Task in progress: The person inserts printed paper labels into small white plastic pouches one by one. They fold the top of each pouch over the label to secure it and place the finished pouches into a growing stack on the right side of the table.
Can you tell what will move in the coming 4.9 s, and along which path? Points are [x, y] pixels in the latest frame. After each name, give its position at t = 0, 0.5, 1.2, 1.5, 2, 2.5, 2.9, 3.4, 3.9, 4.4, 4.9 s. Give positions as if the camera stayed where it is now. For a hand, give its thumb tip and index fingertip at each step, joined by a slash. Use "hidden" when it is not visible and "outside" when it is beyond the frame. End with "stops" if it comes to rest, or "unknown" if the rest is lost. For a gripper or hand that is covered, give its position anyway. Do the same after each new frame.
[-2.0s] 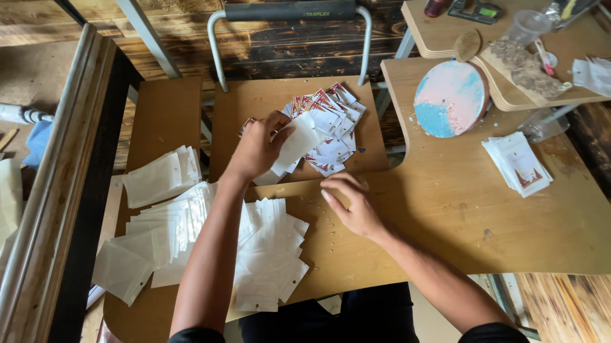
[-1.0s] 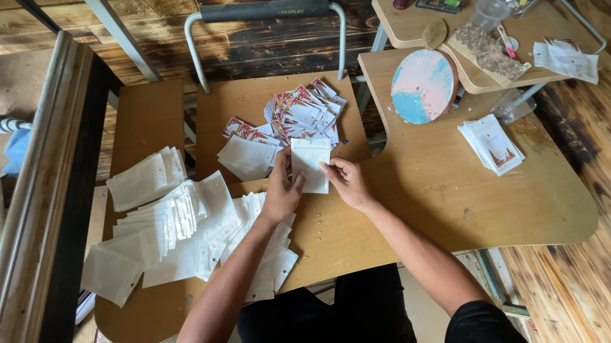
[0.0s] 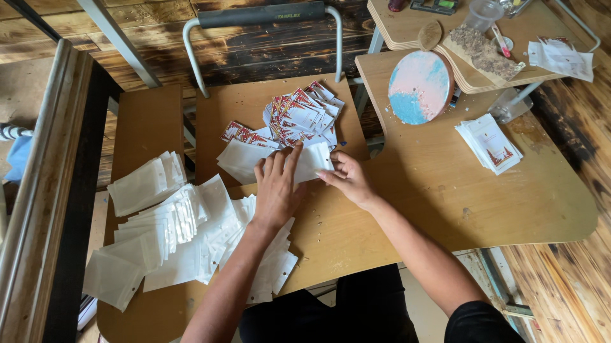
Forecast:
white plastic pouch: [307, 163] [304, 167] [302, 173] [302, 173] [298, 173] [297, 175] [296, 173] [293, 172] [297, 178] stops
paper label with red trees: hidden hidden hidden hidden hidden [302, 114] [301, 115] [317, 127] [339, 168] [332, 170] [331, 169]
left hand: [301, 183]/[297, 145] [312, 192]/[308, 148] [314, 192]/[312, 157] [312, 186]/[311, 160] [310, 181]/[302, 157] [309, 182]/[301, 158] [308, 181]/[299, 158] [306, 180]/[295, 155] [305, 191]/[302, 159] stops
right hand: [318, 174]/[320, 162] [318, 170]/[319, 173] [313, 178]/[314, 179] [310, 179]/[316, 179] [320, 147]/[329, 122] [295, 129]/[306, 106] [298, 127]/[309, 102] [315, 144]/[324, 109] [334, 189]/[338, 156] [327, 196]/[329, 155] [329, 180]/[328, 156]

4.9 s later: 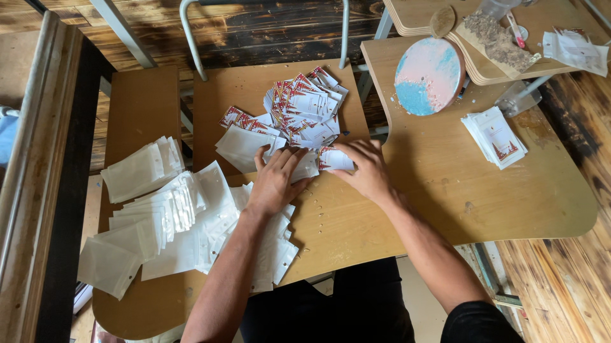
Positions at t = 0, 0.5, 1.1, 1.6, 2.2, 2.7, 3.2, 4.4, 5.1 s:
white plastic pouch: [300, 167] [300, 167] [302, 172] [301, 170] [303, 169] [305, 169] [308, 172] [314, 175] [318, 178]
paper label with red trees: [335, 159] [328, 165] [321, 171] [320, 166] [315, 168] [310, 170] [312, 172] [317, 176] [320, 180]
left hand: [308, 181]/[305, 151] [308, 181]/[304, 150] [311, 184]/[311, 157] [311, 181]/[310, 153] [310, 183]/[310, 151] [309, 185]/[311, 154] [313, 187]/[315, 159] [319, 189]/[321, 158] [322, 193]/[324, 165]
right hand: [332, 171]/[333, 146] [328, 173]/[326, 156] [327, 176]/[325, 160] [322, 186]/[329, 142] [332, 162]/[335, 160] [327, 168]/[323, 163] [326, 167]/[326, 166] [318, 175]/[333, 178] [324, 180]/[330, 174]

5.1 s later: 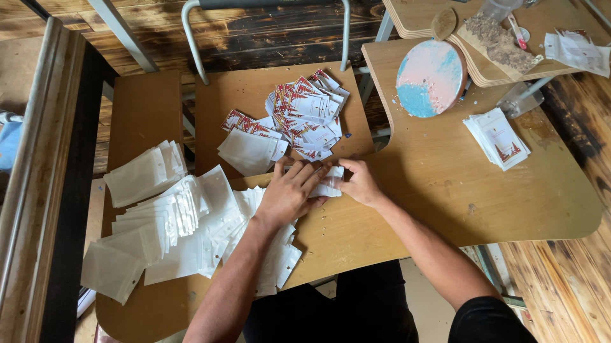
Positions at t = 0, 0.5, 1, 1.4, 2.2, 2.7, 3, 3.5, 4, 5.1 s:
white plastic pouch: [321, 181] [317, 159] [312, 169] [317, 175] [317, 186] [316, 186] [314, 185] [312, 174] [318, 156] [350, 146]
paper label with red trees: [323, 183] [316, 163] [313, 176] [318, 181] [317, 190] [316, 189] [314, 189] [312, 179] [318, 161] [351, 151]
left hand: [324, 196]/[327, 169] [298, 168]/[297, 136] [296, 161]/[296, 140] [301, 164]/[306, 147] [301, 165]/[302, 170] [302, 160]/[307, 170] [296, 159]/[304, 170] [287, 155]/[297, 144] [303, 164]/[298, 143] [298, 179]/[304, 148]
right hand: [326, 183]/[332, 177] [321, 175]/[325, 176] [326, 174]/[329, 180] [326, 162]/[328, 165] [315, 158]/[314, 163] [324, 156]/[326, 175] [328, 154]/[330, 174] [319, 181]/[329, 188] [326, 165]/[332, 173] [370, 146]/[366, 147]

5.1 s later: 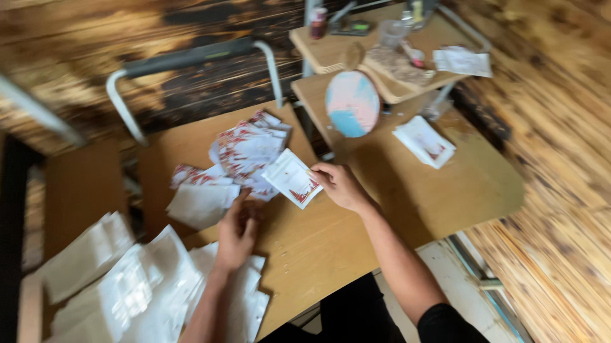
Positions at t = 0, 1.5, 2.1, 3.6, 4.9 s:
white plastic pouch: [292, 178] [428, 143] stops
paper label with red trees: [295, 182] [432, 146] stops
white plastic pouch: [201, 203] [201, 203] [201, 203] [216, 199] [262, 215]
left hand: [250, 221]/[249, 190] [259, 219]/[268, 204] [239, 206]/[228, 190] [206, 196]/[201, 184] [255, 216]/[254, 198]
right hand: [311, 174]/[308, 175] [382, 150]/[381, 155] [264, 238]/[266, 236] [263, 231]/[257, 230] [278, 207]/[280, 209]

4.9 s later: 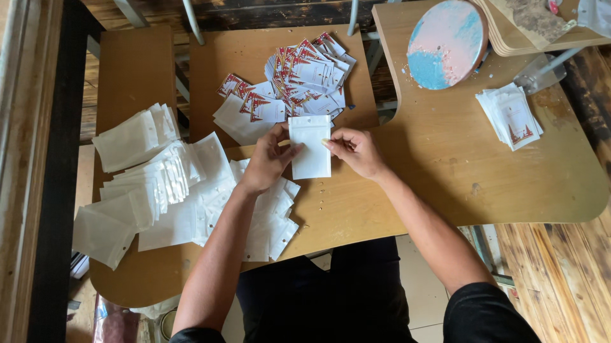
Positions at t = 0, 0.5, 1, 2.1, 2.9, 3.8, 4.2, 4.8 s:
white plastic pouch: [310, 147] [314, 154] [311, 137] [308, 139] [305, 142] [295, 140] stops
left hand: [304, 146]/[307, 127] [305, 152]/[311, 138] [301, 147]/[298, 122] [324, 158]/[326, 120] [320, 158]/[320, 127] [314, 152]/[309, 125] stops
right hand: [327, 143]/[329, 146] [329, 142]/[326, 123] [333, 139]/[335, 132] [319, 147]/[323, 143] [315, 156]/[324, 153] [316, 85]/[319, 67] [300, 86]/[311, 57] [313, 87]/[321, 48]

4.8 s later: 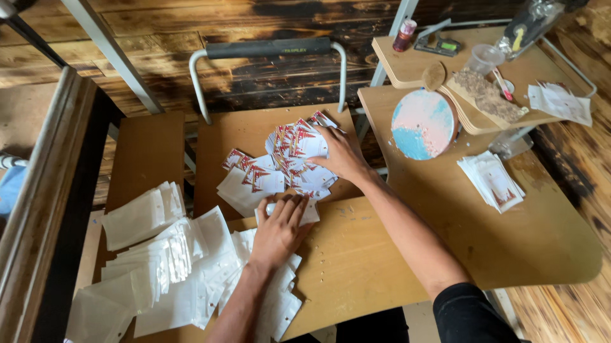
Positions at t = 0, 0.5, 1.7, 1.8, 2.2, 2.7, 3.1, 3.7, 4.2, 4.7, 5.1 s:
paper label with red trees: [309, 143] [339, 190] [334, 210] [333, 212] [328, 217] [321, 222] [321, 221] [322, 216] [317, 218] [311, 220] [311, 221]
left hand: [314, 222]/[306, 199] [312, 226]/[306, 198] [312, 232]/[303, 201] [312, 232]/[303, 200] [313, 232]/[303, 200] [313, 236]/[308, 206] [313, 237]/[310, 209] [311, 231]/[305, 201] [312, 235]/[307, 201] stops
right hand: [309, 162]/[315, 129] [334, 211]/[337, 174] [334, 219]/[332, 200] [333, 220]/[331, 203] [327, 224]/[327, 209] [326, 228]/[322, 214] [327, 229]/[327, 214] [337, 213]/[341, 207] [335, 216]/[333, 211] [330, 223]/[324, 212] [327, 225]/[322, 213]

